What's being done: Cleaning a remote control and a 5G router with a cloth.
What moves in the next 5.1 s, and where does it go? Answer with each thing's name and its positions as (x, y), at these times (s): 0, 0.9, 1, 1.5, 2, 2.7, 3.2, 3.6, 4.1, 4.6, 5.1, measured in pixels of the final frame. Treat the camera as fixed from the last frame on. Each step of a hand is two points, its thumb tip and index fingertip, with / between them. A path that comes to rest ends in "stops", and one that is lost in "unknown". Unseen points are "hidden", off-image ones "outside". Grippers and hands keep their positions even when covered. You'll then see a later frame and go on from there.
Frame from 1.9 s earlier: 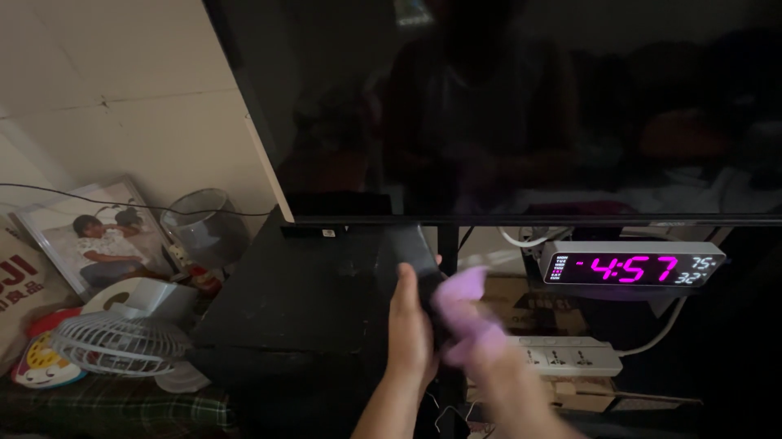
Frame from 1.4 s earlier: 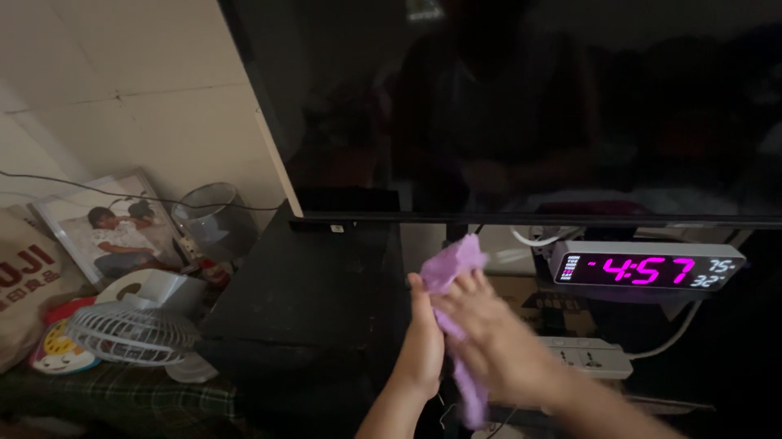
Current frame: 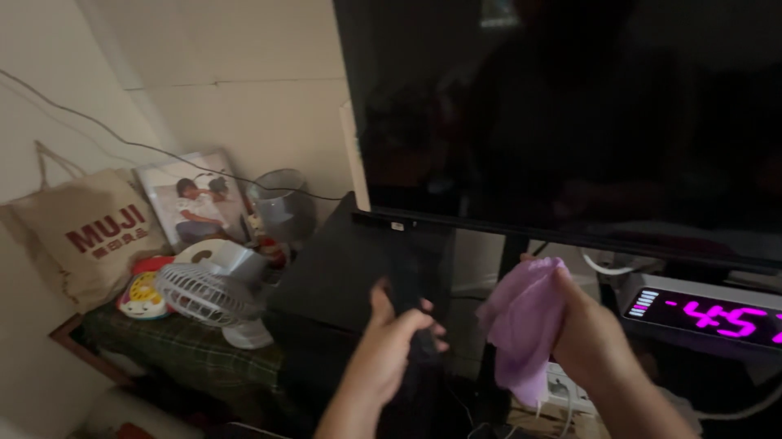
purple cleaning cloth: (523, 324) (430, 257) (436, 251) (448, 251) (437, 253) (423, 243) (352, 124) (361, 158) (359, 172) (354, 171) (320, 165)
black remote control with a round silver pad: (413, 299) (319, 282) stops
white Smart 5G router: (354, 159) (354, 159) (354, 159) (354, 159) (341, 166) (322, 173) (284, 182) (274, 194) (284, 194) (273, 193) (256, 149)
left hand: (427, 311)/(406, 278) (363, 263)/(342, 226) (358, 236)/(342, 201) (386, 231)/(391, 186) (354, 245)/(359, 198) (349, 240)/(332, 179) (358, 170)/(324, 129) (351, 169)/(294, 130) (344, 164)/(309, 136) (346, 169)/(299, 132) (313, 174)/(289, 128)
right hand: (564, 269)/(523, 265) (417, 271)/(408, 236) (426, 265)/(415, 233) (428, 252)/(431, 245) (409, 266)/(407, 232) (429, 250)/(421, 227) (306, 136)/(299, 118) (293, 118)/(321, 115) (298, 133)/(315, 122) (313, 130)/(329, 135) (321, 172)/(327, 135)

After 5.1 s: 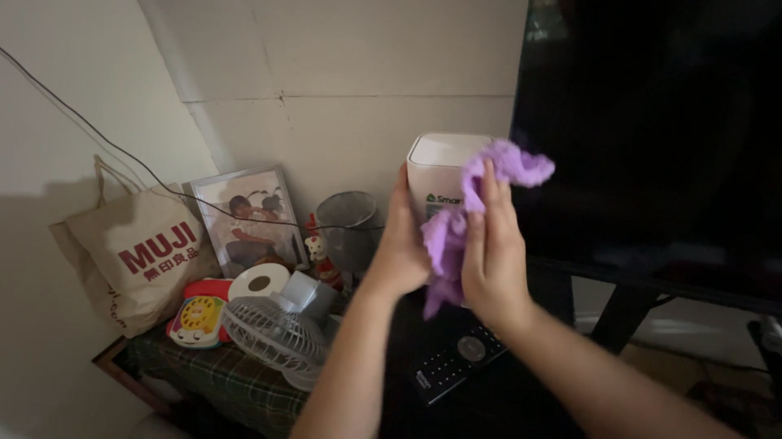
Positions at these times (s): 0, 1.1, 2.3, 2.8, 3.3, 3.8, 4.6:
purple cleaning cloth: (470, 205) (470, 274) (485, 257) (505, 290) (463, 236) (468, 231) (433, 174)
white Smart 5G router: (445, 195) (436, 207) (442, 205) (453, 207) (466, 193) (473, 164) (480, 216)
left hand: (450, 213)/(414, 155) (403, 147)/(425, 146) (405, 145)/(420, 144) (435, 145)/(427, 143) (441, 147)/(454, 141) (452, 145)/(460, 123) (391, 129)/(450, 137)
right hand: (471, 214)/(482, 167) (480, 191)/(486, 166) (458, 258)/(502, 221) (477, 329)/(475, 304) (449, 289)/(454, 255) (464, 240)/(436, 192) (420, 103)/(436, 80)

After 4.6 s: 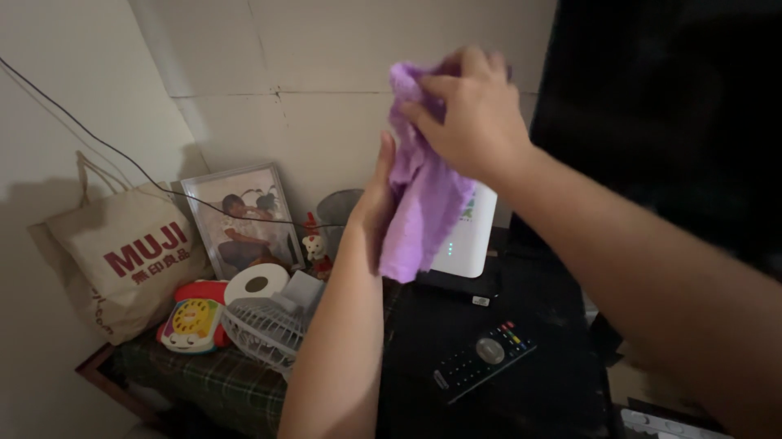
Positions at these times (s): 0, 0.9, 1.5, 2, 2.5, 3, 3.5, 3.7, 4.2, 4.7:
purple cleaning cloth: (422, 177) (430, 194) (428, 257) (427, 205) (458, 237) (469, 276) (423, 293) (432, 258) (461, 274) (463, 264)
white Smart 5G router: (467, 219) (467, 212) (458, 207) (445, 148) (439, 185) (457, 207) stops
left hand: (380, 133)/(438, 143) (418, 118)/(447, 128) (415, 216)/(449, 223) (498, 234)/(483, 222) (474, 284)/(476, 248) (474, 315)/(473, 299) (417, 257)/(419, 252) (426, 218)/(420, 195) (453, 272)/(423, 244) (461, 252)/(426, 210)
right hand: (409, 108)/(424, 87) (454, 147)/(459, 144) (454, 144)/(459, 144) (451, 143)/(459, 144) (454, 146)/(459, 145) (454, 145)/(462, 149) (454, 145)/(463, 147) (454, 145)/(463, 145) (452, 148)/(463, 148) (457, 154)/(464, 152)

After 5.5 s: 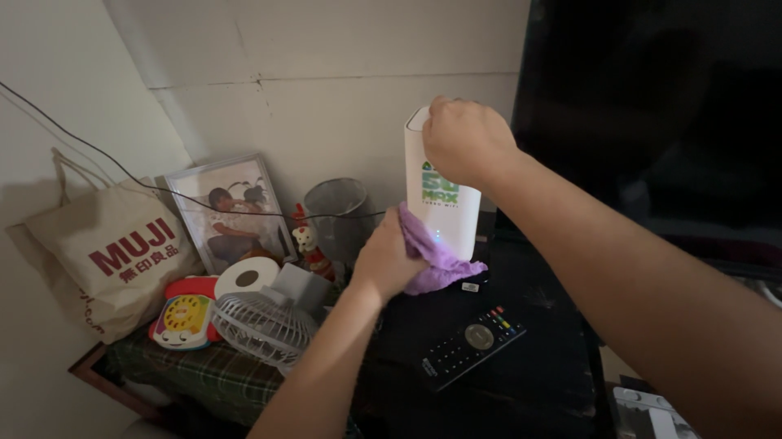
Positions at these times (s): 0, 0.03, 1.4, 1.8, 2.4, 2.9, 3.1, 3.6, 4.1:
purple cleaning cloth: (436, 259) (437, 258) (403, 163) (400, 211) (378, 238) (423, 277) (469, 282) (497, 276) (456, 180)
white Smart 5G router: (442, 193) (443, 193) (448, 188) (446, 185) (437, 184) (420, 173) (420, 173) (415, 175) (416, 148)
left hand: (433, 255)/(407, 215) (437, 254)/(405, 210) (424, 121)/(427, 100) (413, 169)/(424, 161) (358, 217)/(365, 198) (393, 234)/(395, 200) (384, 246)/(356, 163) (454, 204)/(369, 154) (434, 180)/(396, 155)
right hand: (433, 122)/(444, 125) (433, 122)/(444, 124) (443, 118)/(449, 117) (441, 119)/(450, 120) (427, 106)/(417, 82) (441, 249)/(418, 240) (485, 257)/(464, 259) (528, 235)/(511, 225) (430, 213)/(421, 189)

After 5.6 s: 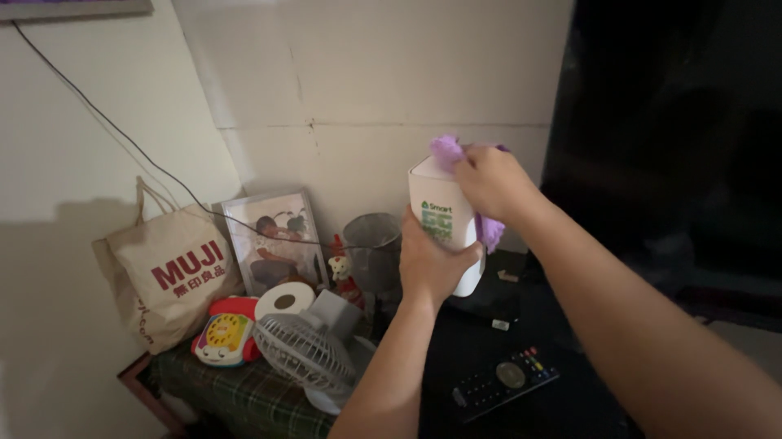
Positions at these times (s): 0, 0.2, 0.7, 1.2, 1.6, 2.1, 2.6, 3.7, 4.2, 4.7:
purple cleaning cloth: (470, 171) (475, 175) (485, 168) (468, 218) (432, 199) (527, 244) (436, 266) (435, 281) (474, 287) (479, 281)
white Smart 5G router: (445, 222) (447, 222) (439, 217) (390, 193) (377, 193) (358, 194) (380, 188) (350, 187) (341, 179) (379, 208)
left hand: (479, 245)/(422, 200) (486, 244)/(430, 203) (473, 239)/(415, 201) (382, 203)/(355, 178) (369, 204)/(370, 180) (332, 201)/(351, 186) (363, 199)/(379, 183) (343, 188)/(322, 209) (344, 187)/(288, 192) (406, 221)/(323, 194)
right hand: (459, 167)/(461, 173) (463, 174)/(465, 176) (487, 159)/(478, 160) (480, 209)/(467, 209) (427, 229)/(425, 200) (578, 258)/(538, 252) (470, 222)/(441, 215) (451, 265)/(453, 249) (438, 293)/(444, 271) (444, 305)/(449, 278)

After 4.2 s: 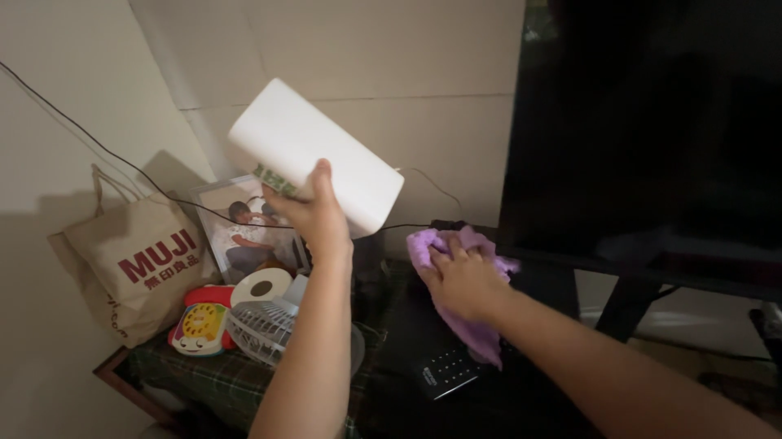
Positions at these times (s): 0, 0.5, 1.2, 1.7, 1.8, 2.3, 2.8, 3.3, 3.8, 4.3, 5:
purple cleaning cloth: (462, 262) (468, 255) (499, 271) (550, 366) (551, 369) (593, 359) (607, 362) (515, 406) (432, 437) outside outside
black remote control with a round silver pad: (455, 368) (455, 368) (455, 368) (455, 368) (455, 368) (506, 349) (517, 337) (397, 402) outside outside outside
white Smart 5G router: (316, 156) (356, 186) (357, 218) (385, 238) (380, 245) (353, 237) (396, 243) (388, 260) stops
left hand: (322, 164)/(264, 173) (387, 198)/(299, 174) (398, 235)/(303, 197) (428, 259)/(333, 216) (426, 266)/(336, 224) (402, 245)/(306, 232) (445, 264)/(354, 236) (342, 351)/(372, 344) outside/(257, 436) outside outside
right hand: (425, 270)/(432, 247) (432, 281)/(438, 254) (534, 284)/(504, 241) (496, 359)/(474, 303) (490, 374)/(463, 313) (538, 356)/(532, 307) (548, 354)/(539, 298) (451, 403)/(454, 330) outside outside outside

